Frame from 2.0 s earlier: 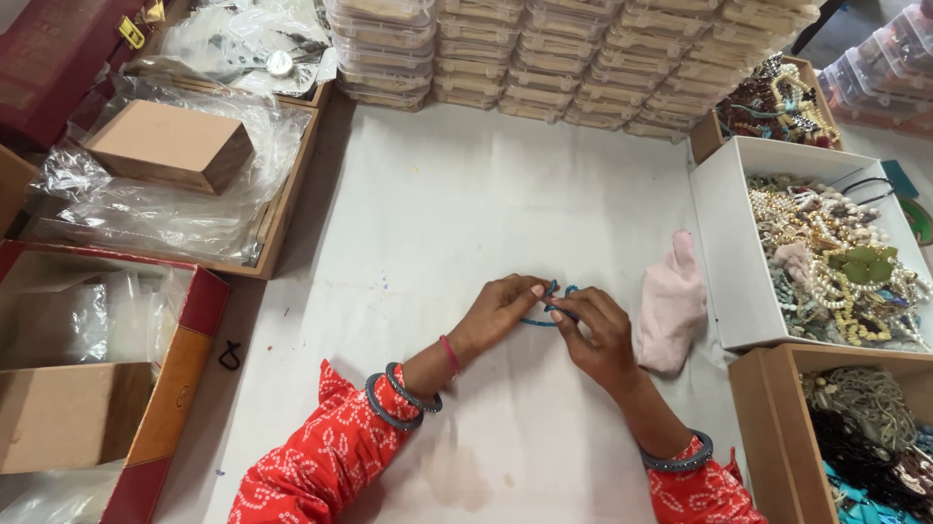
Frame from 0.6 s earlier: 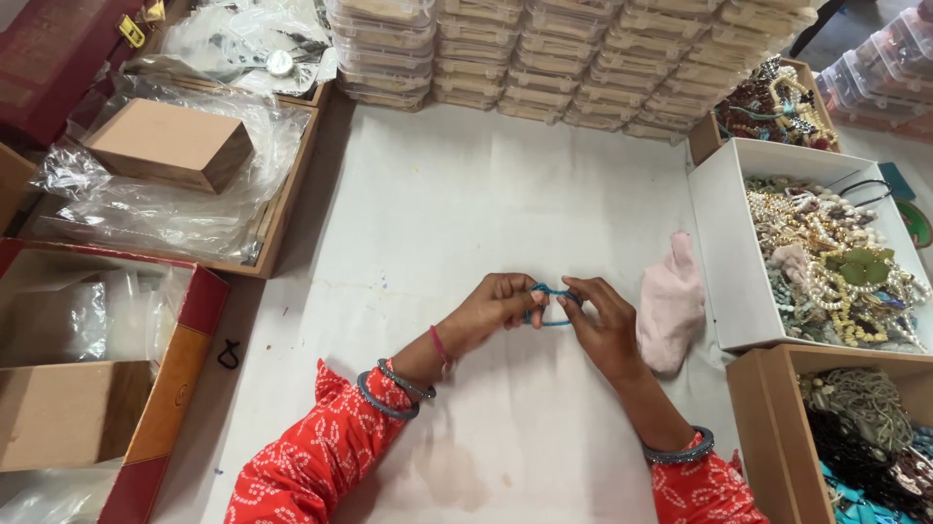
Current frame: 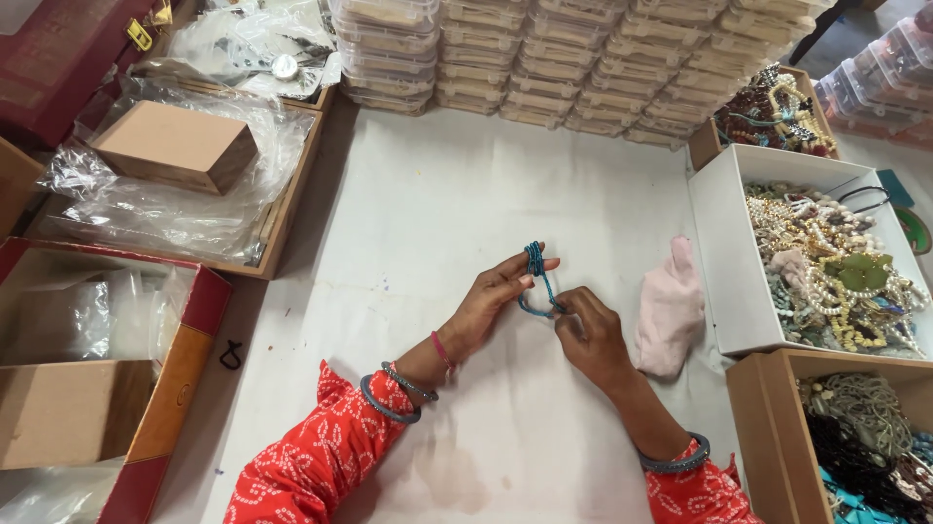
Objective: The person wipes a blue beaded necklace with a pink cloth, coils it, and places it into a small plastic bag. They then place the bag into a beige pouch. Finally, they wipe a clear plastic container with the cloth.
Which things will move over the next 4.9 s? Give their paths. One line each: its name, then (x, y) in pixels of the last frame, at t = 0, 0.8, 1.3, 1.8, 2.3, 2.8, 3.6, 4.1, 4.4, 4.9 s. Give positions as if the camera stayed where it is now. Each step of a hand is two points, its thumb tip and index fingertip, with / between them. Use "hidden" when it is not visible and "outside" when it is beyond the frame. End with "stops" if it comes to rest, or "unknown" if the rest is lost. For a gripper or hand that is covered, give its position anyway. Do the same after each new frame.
blue beaded necklace: (538, 277) (549, 303) (544, 295) (544, 297) (549, 304) (555, 309) (549, 302) (545, 295) stops
left hand: (529, 278)/(543, 250) (549, 310)/(548, 313) (545, 300)/(549, 302) (547, 306)/(550, 309) (545, 306)/(548, 292) (557, 327)/(555, 276) (539, 308)/(543, 282) (529, 295)/(528, 284) (525, 290)/(525, 272) (520, 304)/(527, 295)
right hand: (566, 314)/(560, 304) (565, 303)/(567, 287) (569, 300)/(569, 286) (559, 305)/(560, 283) (555, 315)/(554, 286) (564, 313)/(562, 295) (564, 307)/(563, 299) (556, 300)/(562, 291) (548, 295)/(555, 282) (543, 318)/(547, 283)

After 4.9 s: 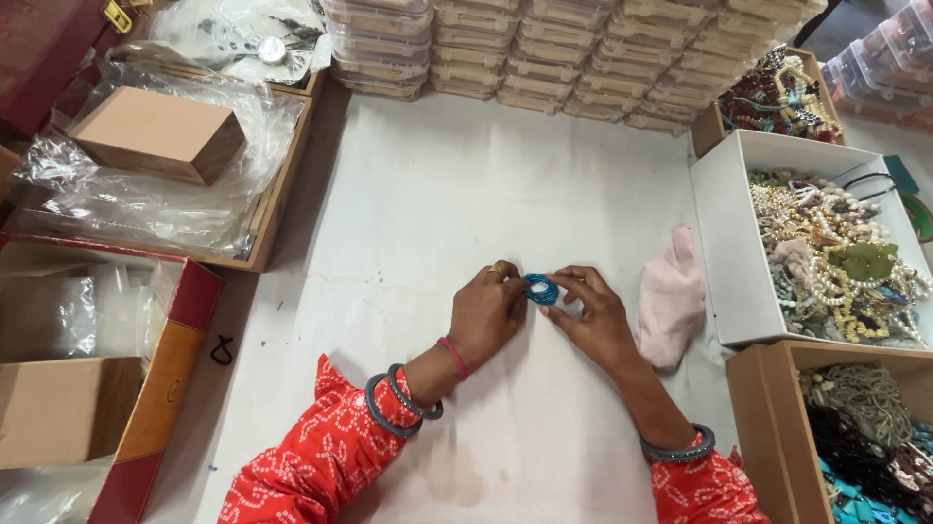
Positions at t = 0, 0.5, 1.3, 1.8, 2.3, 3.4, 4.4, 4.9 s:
small clear plastic bag: hidden hidden hidden hidden hidden hidden (35, 246) (499, 301)
left hand: (520, 297)/(527, 289) (515, 277)/(514, 277) outside/(600, 520) outside/(574, 518) (550, 521)/outside (47, 311)/(21, 334) outside/(7, 266) (460, 272)/(463, 272)
right hand: (544, 312)/(547, 276) (559, 294)/(559, 271) (565, 293)/(566, 273) (565, 292)/(567, 273) (569, 292)/(570, 274) (581, 262)/(593, 257) (563, 288)/(566, 279) (510, 320)/(491, 311)

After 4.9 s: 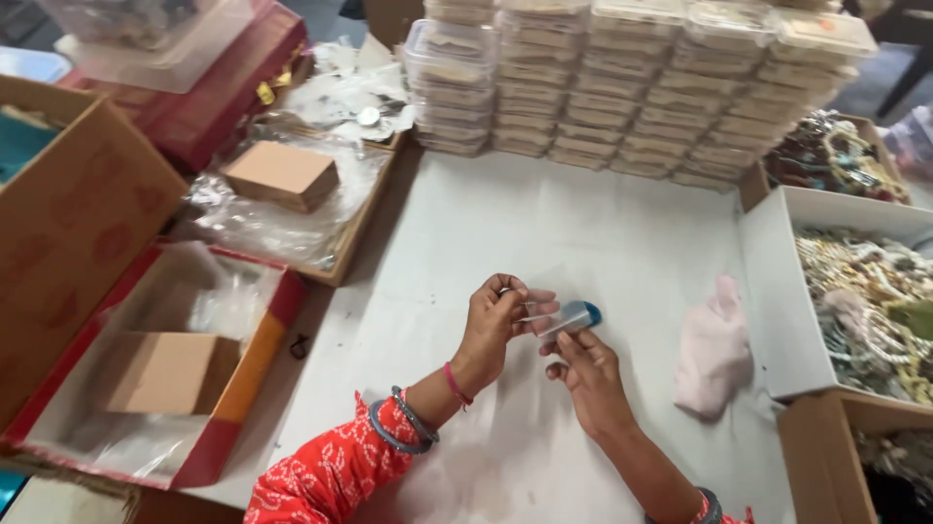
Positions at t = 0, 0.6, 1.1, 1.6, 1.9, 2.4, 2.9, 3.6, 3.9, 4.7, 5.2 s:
blue beaded necklace: (582, 314) (582, 314) (582, 314) (582, 314) (582, 314) (582, 314) (582, 314) (588, 313) (585, 310) (601, 315) (583, 322)
small clear plastic bag: (555, 320) (572, 339) (560, 346) (564, 357) (561, 356) (560, 349) (563, 350) (548, 337) stops
left hand: (522, 290)/(524, 290) (562, 355)/(561, 336) (545, 340)/(538, 341) (558, 377)/(566, 305) (569, 376)/(563, 312) (556, 363)/(559, 309) (560, 368)/(557, 307) (558, 353)/(544, 297) stops
right hand: (565, 339)/(547, 330) (571, 354)/(567, 354) (571, 351)/(565, 352) (574, 355)/(579, 348) (577, 355)/(571, 347) (549, 363)/(552, 351) (555, 360)/(554, 335) (594, 308)/(602, 299) (592, 308)/(601, 302) (609, 310)/(607, 308) (593, 313)/(587, 304)

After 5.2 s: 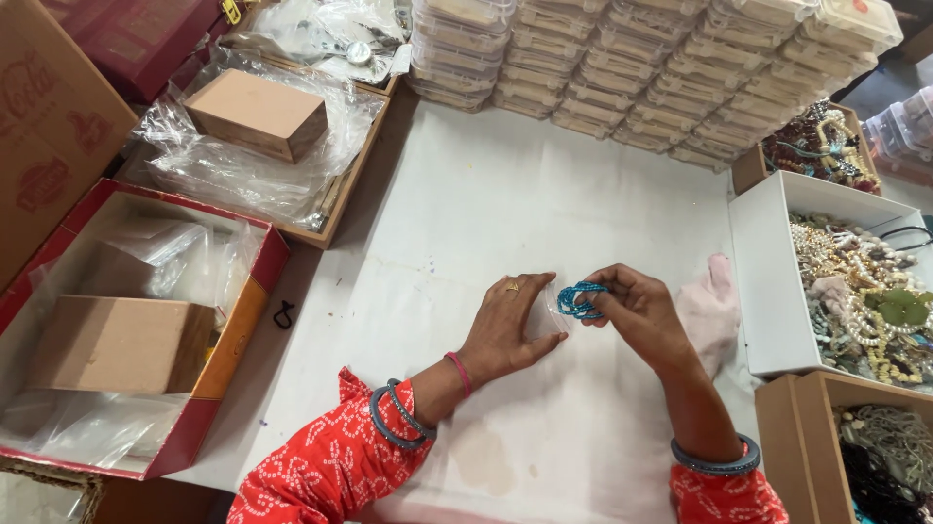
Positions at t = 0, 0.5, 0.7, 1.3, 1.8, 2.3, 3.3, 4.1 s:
blue beaded necklace: (580, 301) (581, 310) (584, 300) (583, 305) (580, 311) (567, 315) (560, 312) (566, 322)
small clear plastic bag: (551, 313) (553, 313) (554, 311) (554, 312) (554, 315) (554, 318) (561, 309) (572, 316)
left hand: (561, 336)/(551, 274) (559, 338)/(553, 276) (559, 338)/(552, 276) (560, 341)/(554, 277) (560, 343)/(556, 281) (562, 344)/(559, 284) (565, 340)/(552, 254) (555, 319)/(561, 304)
right hand: (595, 293)/(588, 284) (592, 302)/(584, 293) (595, 299)/(589, 287) (593, 299)/(585, 290) (586, 308)/(583, 296) (570, 313)/(567, 303) (583, 306)/(581, 290) (602, 301)/(597, 295)

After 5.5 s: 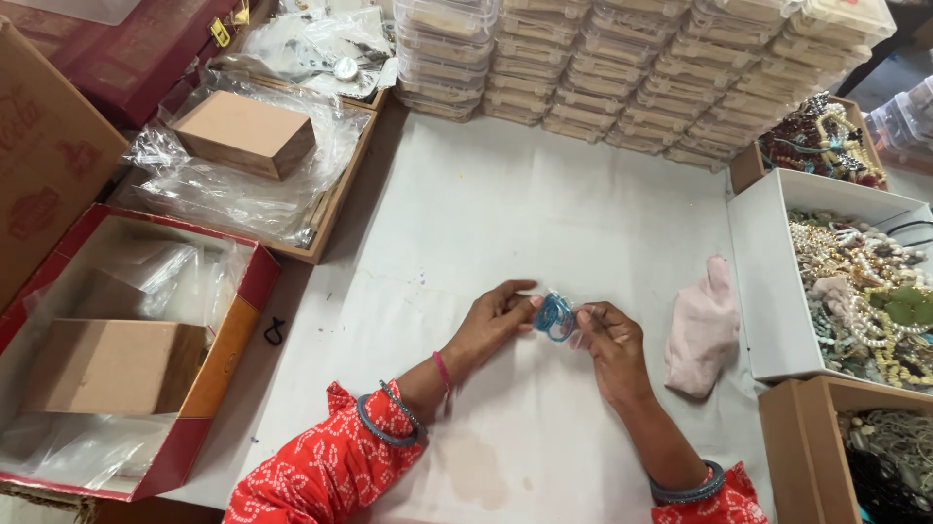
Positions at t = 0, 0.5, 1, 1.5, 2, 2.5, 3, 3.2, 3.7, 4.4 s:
beige drawstring pouch: hidden hidden outside outside outside outside outside outside (355, 221) (415, 273)
left hand: (533, 295)/(531, 284) (533, 298)/(539, 306) (517, 306)/(511, 270) (405, 320)/(387, 332) outside outside outside outside (407, 247)/(406, 190) (448, 314)/(430, 315)
right hand: (583, 313)/(575, 314) (568, 325)/(563, 316) (581, 311)/(593, 284) (606, 291)/(618, 270) (605, 285)/(617, 276) (615, 260)/(629, 245) (606, 273)/(616, 254) (610, 289)/(617, 269) (572, 317)/(573, 297) (566, 322)/(565, 308)

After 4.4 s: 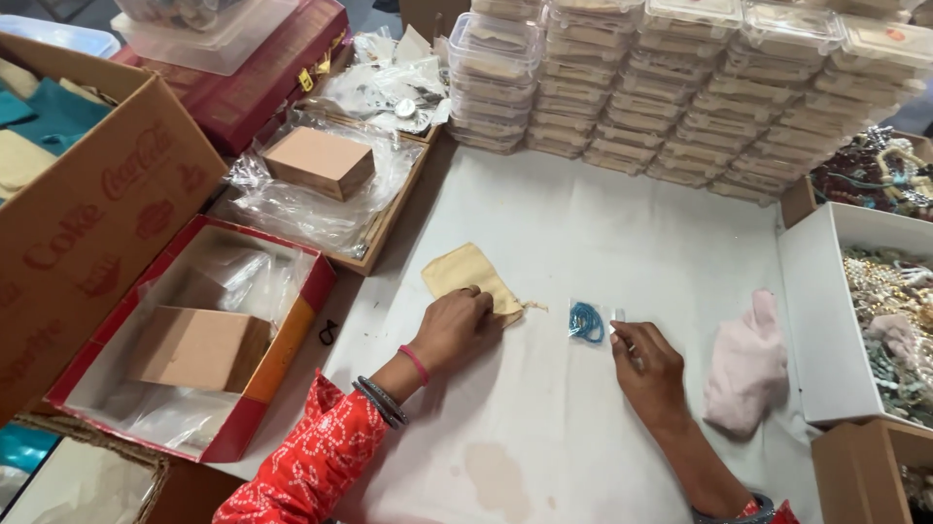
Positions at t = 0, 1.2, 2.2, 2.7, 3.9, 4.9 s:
blue beaded necklace: (586, 322) (585, 320) (550, 337) (553, 344) hidden hidden
small clear plastic bag: (596, 323) (595, 323) (560, 340) (561, 340) hidden hidden
beige drawstring pouch: (469, 281) (498, 302) (501, 298) (500, 310) (540, 311) (553, 312)
left hand: (498, 321)/(480, 321) (512, 318)/(507, 321) (529, 330)/(525, 328) (540, 340)/(535, 338) (555, 364)/(553, 357) (552, 367)/(547, 350)
right hand: (613, 338)/(613, 324) (599, 327)/(611, 319) (554, 342)/(558, 324) (551, 338)/(549, 331) (569, 346)/(557, 345) (570, 355)/(573, 347)

